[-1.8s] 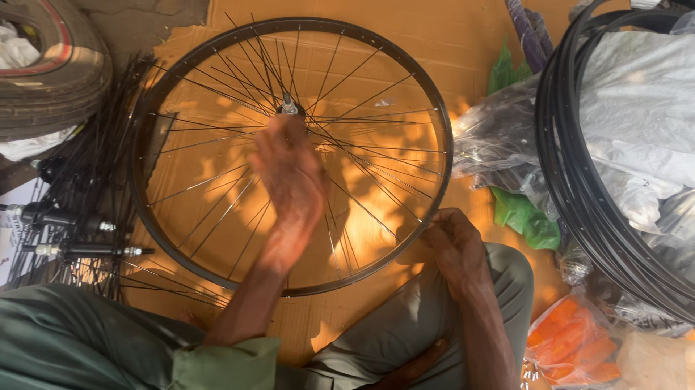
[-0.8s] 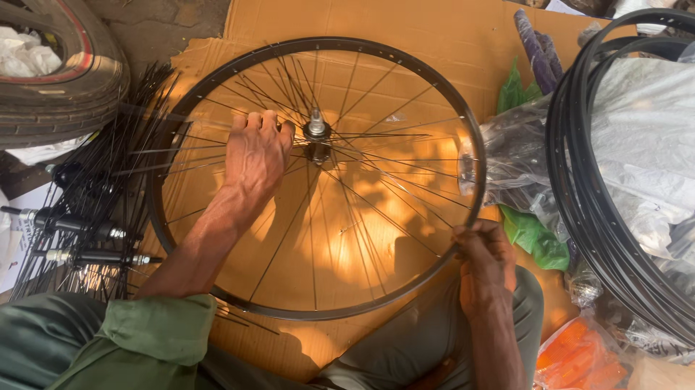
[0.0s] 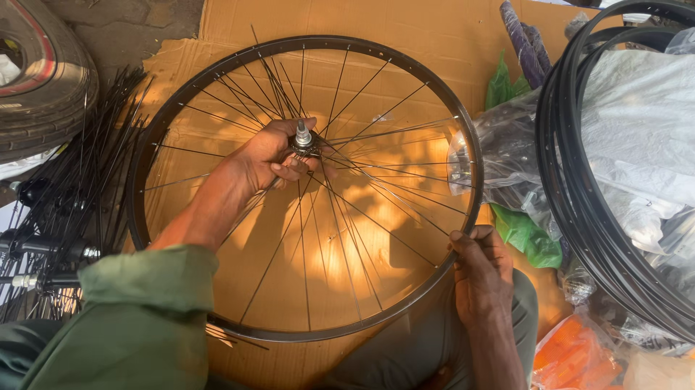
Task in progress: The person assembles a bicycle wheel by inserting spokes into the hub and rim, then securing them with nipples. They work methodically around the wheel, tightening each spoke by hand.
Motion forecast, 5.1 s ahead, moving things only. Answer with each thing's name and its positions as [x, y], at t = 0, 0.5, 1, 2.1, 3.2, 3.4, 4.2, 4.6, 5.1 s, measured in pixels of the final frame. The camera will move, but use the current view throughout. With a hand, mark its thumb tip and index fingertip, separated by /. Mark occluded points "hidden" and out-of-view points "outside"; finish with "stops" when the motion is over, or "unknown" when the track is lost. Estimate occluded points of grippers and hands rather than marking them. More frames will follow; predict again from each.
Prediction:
black spoked bicycle wheel: [305, 173] [274, 150] [279, 154] [267, 159] stops
left hand: [311, 114]/[324, 148] [256, 84]/[291, 108] [288, 162]/[289, 164] [370, 203]/[371, 179] [407, 222]/[402, 216] [408, 222]/[401, 215] [405, 222]/[405, 216] [407, 219]/[410, 209] [408, 222]/[413, 200]
right hand: [459, 236]/[466, 236] [447, 155]/[439, 157] [443, 182]/[438, 180] [443, 213]/[440, 207] [422, 221]/[422, 214] [422, 226]/[426, 218] [421, 231]/[427, 224] [422, 227]/[423, 222] [425, 225]/[424, 222]

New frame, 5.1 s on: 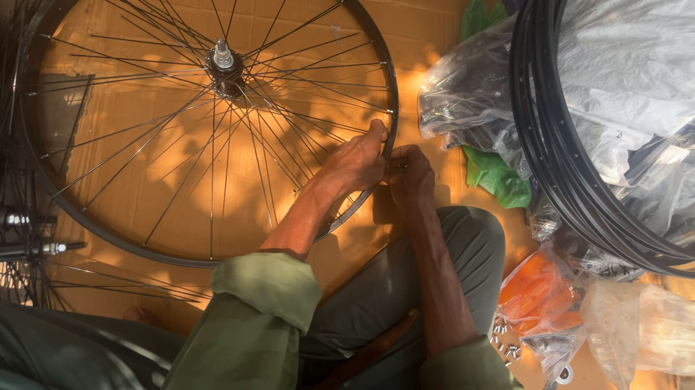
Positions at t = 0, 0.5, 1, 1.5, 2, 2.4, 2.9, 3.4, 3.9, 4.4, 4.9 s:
left hand: [372, 160]/[377, 137] [373, 156]/[374, 141] [374, 158]/[379, 137] [388, 110]/[389, 97] [332, 147]/[336, 118] [383, 135]/[371, 129] [378, 149]/[364, 134] [370, 148]/[362, 133] [369, 148]/[370, 138] [368, 157]/[377, 130] [370, 151]/[377, 125]
right hand: [389, 165]/[389, 162] [389, 169]/[388, 163] [390, 163]/[391, 160] [404, 152]/[402, 147] [398, 155]/[392, 151] [404, 153]/[399, 150] [387, 162]/[393, 156] [385, 169]/[390, 160] [383, 165]/[387, 160] [390, 168]/[387, 161] [395, 162]/[399, 155]

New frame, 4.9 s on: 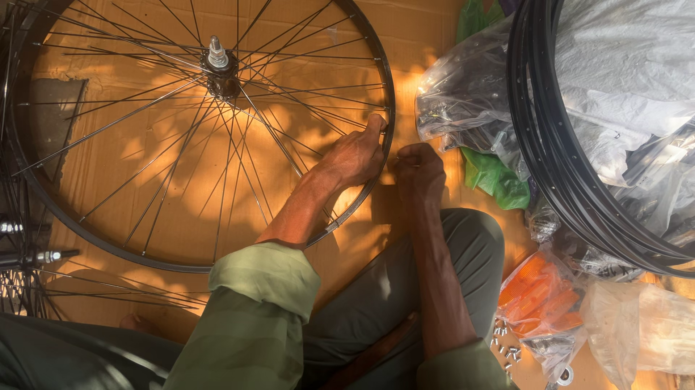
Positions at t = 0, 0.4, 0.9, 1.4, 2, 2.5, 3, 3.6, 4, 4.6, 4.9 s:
black spoked bicycle wheel: [204, 100] [205, 101] [209, 101] [207, 97] [213, 101] [226, 94] [223, 93] [262, 107] [269, 110] [264, 106] [264, 117]
left hand: [370, 151]/[377, 126] [374, 153]/[379, 126] [372, 157]/[379, 129] [372, 155]/[379, 125] [376, 153]/[378, 128] [328, 102]/[321, 72] [201, 79]/[193, 55] [250, 95]/[240, 69] [260, 113]/[260, 127] [215, 29]/[257, 48] [226, 50]/[257, 65]
right hand: [395, 162]/[399, 155] [397, 156]/[401, 158] [404, 158]/[402, 155] [388, 163]/[387, 159] [393, 154]/[383, 168] [403, 136]/[389, 150] [401, 137]/[397, 147] [433, 133]/[424, 144] [423, 142]/[423, 148] [424, 144]/[426, 148] [418, 141]/[418, 144]

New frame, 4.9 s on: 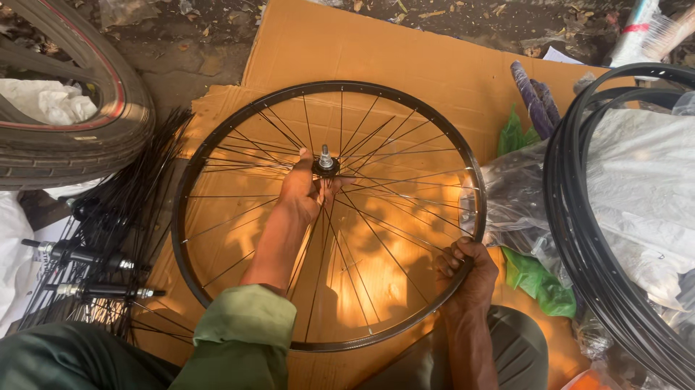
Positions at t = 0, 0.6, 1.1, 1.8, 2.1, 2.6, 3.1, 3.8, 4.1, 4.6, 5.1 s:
black spoked bicycle wheel: [329, 204] [319, 193] [318, 192] [317, 193] [315, 192] [312, 185] [309, 186] [310, 189] [310, 192] stops
left hand: [307, 149]/[329, 161] [299, 167]/[313, 173] [283, 170]/[286, 157] [330, 202]/[344, 213] [381, 214]/[351, 205] [424, 271]/[430, 267] [420, 270]/[430, 268] [429, 271]/[435, 259] [424, 270]/[433, 258] [424, 266]/[434, 252] [425, 266]/[433, 240]
right hand: [464, 240]/[465, 243] [472, 233]/[448, 234] [473, 233]/[445, 233] [472, 233]/[449, 233] [470, 236]/[453, 233] [466, 243]/[452, 236] [477, 270]/[479, 265] [442, 285]/[446, 278] [437, 282]/[443, 283] [433, 283]/[438, 277] [435, 284]/[434, 279]

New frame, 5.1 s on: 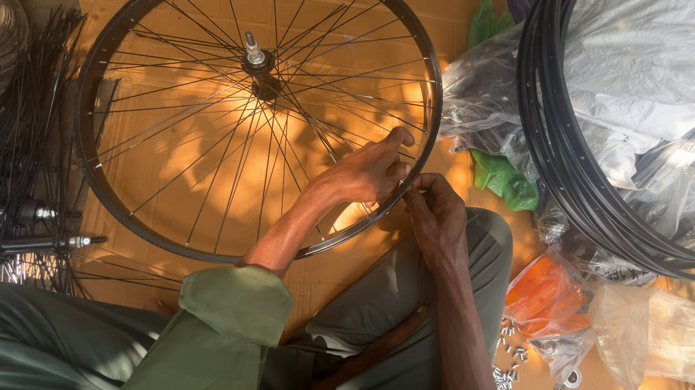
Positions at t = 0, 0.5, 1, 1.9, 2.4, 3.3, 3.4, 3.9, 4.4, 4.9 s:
left hand: [397, 172]/[404, 145] [389, 174]/[403, 138] [414, 148]/[420, 124] [384, 180]/[386, 169] [367, 199]/[385, 176] [373, 197]/[393, 177] [374, 194]/[391, 178] [382, 198]/[397, 174] [380, 202]/[400, 166] [377, 199]/[402, 160]
right hand: [408, 190]/[407, 186] [433, 180]/[435, 170] [414, 187]/[407, 193] [413, 194]/[406, 193] [397, 211]/[401, 209] [389, 212]/[395, 203] [390, 212]/[391, 208] [389, 209]/[392, 204] [391, 209]/[393, 207] [406, 202]/[416, 184]

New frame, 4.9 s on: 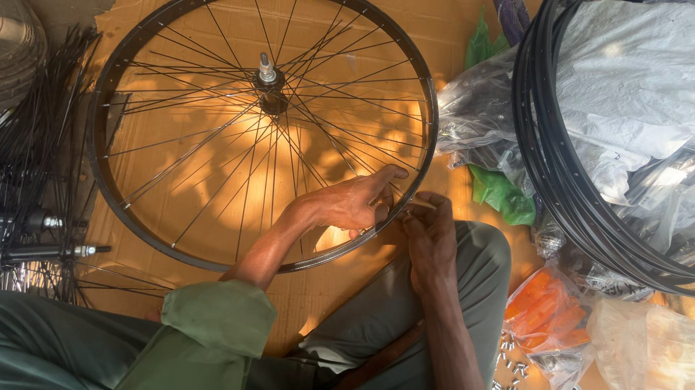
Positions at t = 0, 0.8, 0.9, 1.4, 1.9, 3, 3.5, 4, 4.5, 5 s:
black spoked bicycle wheel: [265, 119] [267, 118] [265, 119] [266, 118] [268, 117] [274, 119] [280, 117] [275, 110] [254, 124] [255, 135]
left hand: [378, 212]/[403, 176] [374, 219]/[396, 186] [373, 221]/[395, 187] [373, 224]/[401, 195] [377, 218]/[398, 196] [255, 125]/[253, 58] [241, 82]/[240, 71] [213, 91]/[213, 65] [199, 123]/[203, 88] [218, 120]/[215, 112]
right hand: [406, 216]/[416, 199] [405, 211]/[411, 209] [405, 213]/[411, 209] [407, 211]/[412, 208] [403, 213]/[410, 205] [408, 195]/[410, 195] [438, 137]/[437, 138] [434, 85]/[428, 82] [430, 85]/[417, 100] [434, 154]/[428, 144]

